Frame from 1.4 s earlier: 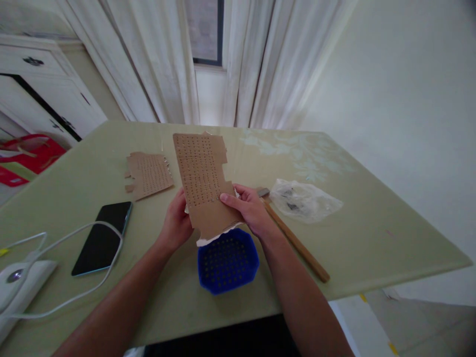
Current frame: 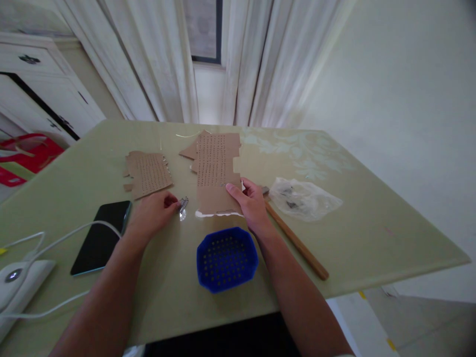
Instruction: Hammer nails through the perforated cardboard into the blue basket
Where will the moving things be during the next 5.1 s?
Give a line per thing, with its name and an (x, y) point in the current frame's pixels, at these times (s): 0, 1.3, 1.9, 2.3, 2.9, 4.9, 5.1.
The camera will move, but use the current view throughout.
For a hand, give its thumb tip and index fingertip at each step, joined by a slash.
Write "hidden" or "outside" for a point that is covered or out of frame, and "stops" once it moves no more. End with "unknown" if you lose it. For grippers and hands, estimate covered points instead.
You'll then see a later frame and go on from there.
large perforated cardboard sheet: (217, 175) (199, 187) (206, 183) (205, 185) (215, 176) (191, 195) (194, 192)
small metal nail: hidden hidden (209, 194) (198, 201) (180, 203) hidden hidden
left hand: (178, 202)/(175, 207) (196, 212)/(196, 210) (204, 198)/(206, 193) (194, 200)/(198, 200) (179, 200)/(175, 205) (190, 214)/(188, 203) (196, 216)/(190, 199)
right hand: (227, 185)/(226, 184) (217, 198)/(214, 194) (216, 195)/(217, 195) (213, 197)/(217, 203) (228, 184)/(228, 186) (214, 203)/(214, 208) (218, 197)/(216, 203)

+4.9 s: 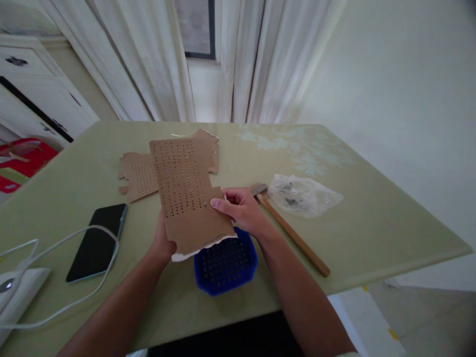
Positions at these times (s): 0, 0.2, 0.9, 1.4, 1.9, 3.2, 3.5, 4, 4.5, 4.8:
large perforated cardboard sheet: (187, 195) (190, 192) (204, 182) (227, 186) (241, 223) (230, 193) (231, 195) stops
blue plastic basket: (225, 264) (225, 264) (225, 264) (225, 264) (225, 264) (225, 231) (226, 235) stops
small metal nail: (205, 199) (207, 196) (192, 199) (180, 199) hidden hidden hidden hidden hidden hidden
left hand: (187, 215)/(185, 204) (193, 217)/(187, 200) (184, 195)/(188, 195) (176, 197)/(175, 192) (188, 230)/(184, 207) (229, 238)/(209, 186) (229, 240)/(209, 187) (230, 242)/(208, 188) (177, 196)/(175, 195) (171, 200)/(171, 203)
right hand: (210, 203)/(211, 208) (214, 197)/(213, 203) (215, 192)/(224, 204) (252, 203)/(246, 193) (261, 242)/(256, 220) (241, 191)/(246, 189) (243, 192)/(246, 192) (242, 194)/(247, 192) stops

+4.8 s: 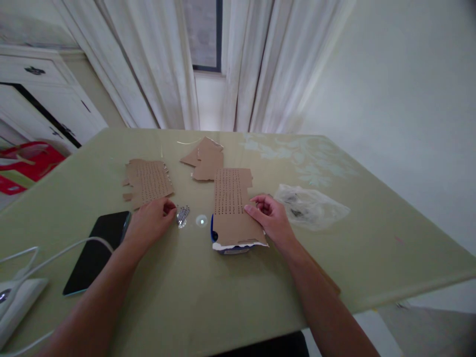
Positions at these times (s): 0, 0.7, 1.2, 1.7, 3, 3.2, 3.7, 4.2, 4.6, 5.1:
large perforated cardboard sheet: (234, 207) (230, 210) (230, 210) (230, 210) (227, 214) stops
wooden-handled hammer: (318, 267) (318, 267) (318, 267) (318, 267) (263, 197) (244, 200) (228, 213) (232, 201) (231, 203) (227, 213)
small metal nail: (178, 210) (201, 210) (210, 215) (210, 214) (214, 213) (214, 212) (213, 214) (216, 215) (217, 216) hidden
left hand: (174, 209)/(173, 211) (199, 204)/(200, 204) (206, 212)/(206, 212) (205, 212)/(207, 213) (210, 212)/(215, 212) (210, 212)/(215, 212) (210, 212)/(214, 214) (211, 214)/(216, 215) (213, 218)/(216, 217) (218, 225)/(217, 213)
right hand: (245, 206)/(250, 205) (242, 209)/(248, 206) (241, 209)/(247, 207) (241, 209)/(248, 207) (267, 202)/(268, 211) (241, 207)/(245, 218) (233, 211)/(240, 224) (235, 205)/(241, 214) (233, 208)/(239, 219) (231, 215)/(238, 222)

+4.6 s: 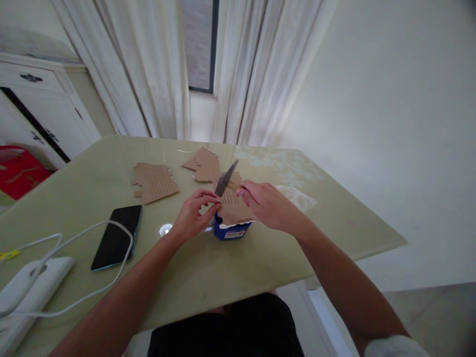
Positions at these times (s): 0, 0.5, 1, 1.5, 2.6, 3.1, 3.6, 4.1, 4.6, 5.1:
wooden-handled hammer: (236, 187) (231, 197) (229, 200) (271, 206) (257, 218) stops
small metal nail: hidden hidden hidden hidden hidden (183, 210) (202, 193) (216, 205) (217, 206) (213, 202)
left hand: (219, 205)/(220, 205) (223, 210)/(221, 202) (222, 211)/(222, 200) (221, 214)/(220, 194) (179, 202)/(175, 208) (180, 207)/(176, 213) (201, 193)/(200, 192) (214, 202)/(213, 205) (214, 203)/(214, 207) (213, 199)/(211, 202)
right hand: (237, 192)/(240, 201) (234, 199)/(238, 206) (235, 198)/(238, 207) (266, 177)/(261, 183) (237, 200)/(245, 196) stops

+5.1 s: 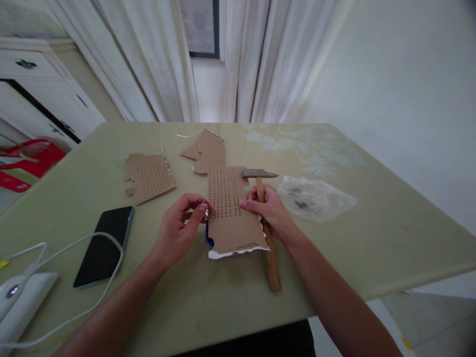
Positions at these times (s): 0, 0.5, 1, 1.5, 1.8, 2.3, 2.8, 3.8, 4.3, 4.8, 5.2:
large perforated cardboard sheet: (230, 209) (232, 212) (231, 214) (231, 214) (231, 214) (231, 213) (231, 214) (226, 227) (226, 227) (226, 227) (237, 212)
wooden-handled hammer: (267, 228) (268, 230) (268, 230) (268, 230) (268, 230) (269, 230) (268, 230) (243, 207) (242, 204) (251, 196) (281, 207)
small metal nail: (208, 208) (209, 209) (211, 213) (214, 217) (214, 217) (215, 218) (215, 218) (220, 216) stops
left hand: (207, 205)/(208, 207) (206, 204)/(206, 206) (206, 211)/(208, 213) (210, 214)/(212, 217) (209, 215)/(212, 218) (210, 216)/(212, 219) (211, 216)/(213, 219) (216, 218)/(218, 219) stops
right hand: (239, 202)/(253, 197) (240, 200)/(254, 195) (239, 202)/(252, 195) (239, 202)/(252, 195) (239, 202)/(252, 195) (239, 202)/(252, 195) (239, 202)/(251, 195) (238, 210)/(248, 222) (238, 209)/(247, 215) (245, 206)/(252, 214) (256, 215)/(272, 214)

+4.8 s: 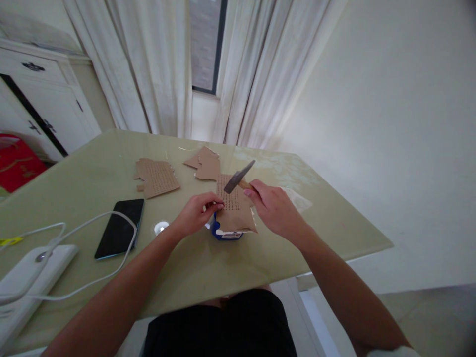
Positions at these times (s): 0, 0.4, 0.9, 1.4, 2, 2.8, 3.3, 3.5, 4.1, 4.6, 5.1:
wooden-handled hammer: (248, 186) (263, 201) (267, 228) (262, 224) (258, 224) (257, 208) (237, 186) (238, 184) (232, 199) (249, 178) (263, 216)
left hand: (221, 205)/(221, 208) (221, 203)/(221, 206) (221, 202)/(221, 204) (221, 202)/(221, 203) (221, 201)/(219, 203) (220, 203)/(221, 204) (220, 204)/(219, 207) (220, 204)/(219, 207) (225, 215)/(225, 204) (226, 217)/(223, 199) (227, 222)/(217, 191)
right hand: (244, 192)/(247, 199) (247, 207)/(257, 207) (243, 237)/(254, 218) (240, 231)/(253, 221) (236, 232)/(248, 226) (251, 208)/(254, 218) (235, 189)/(239, 199) (235, 189)/(239, 199) (231, 199)/(236, 208) (245, 180)/(246, 191) (257, 184)/(258, 191)

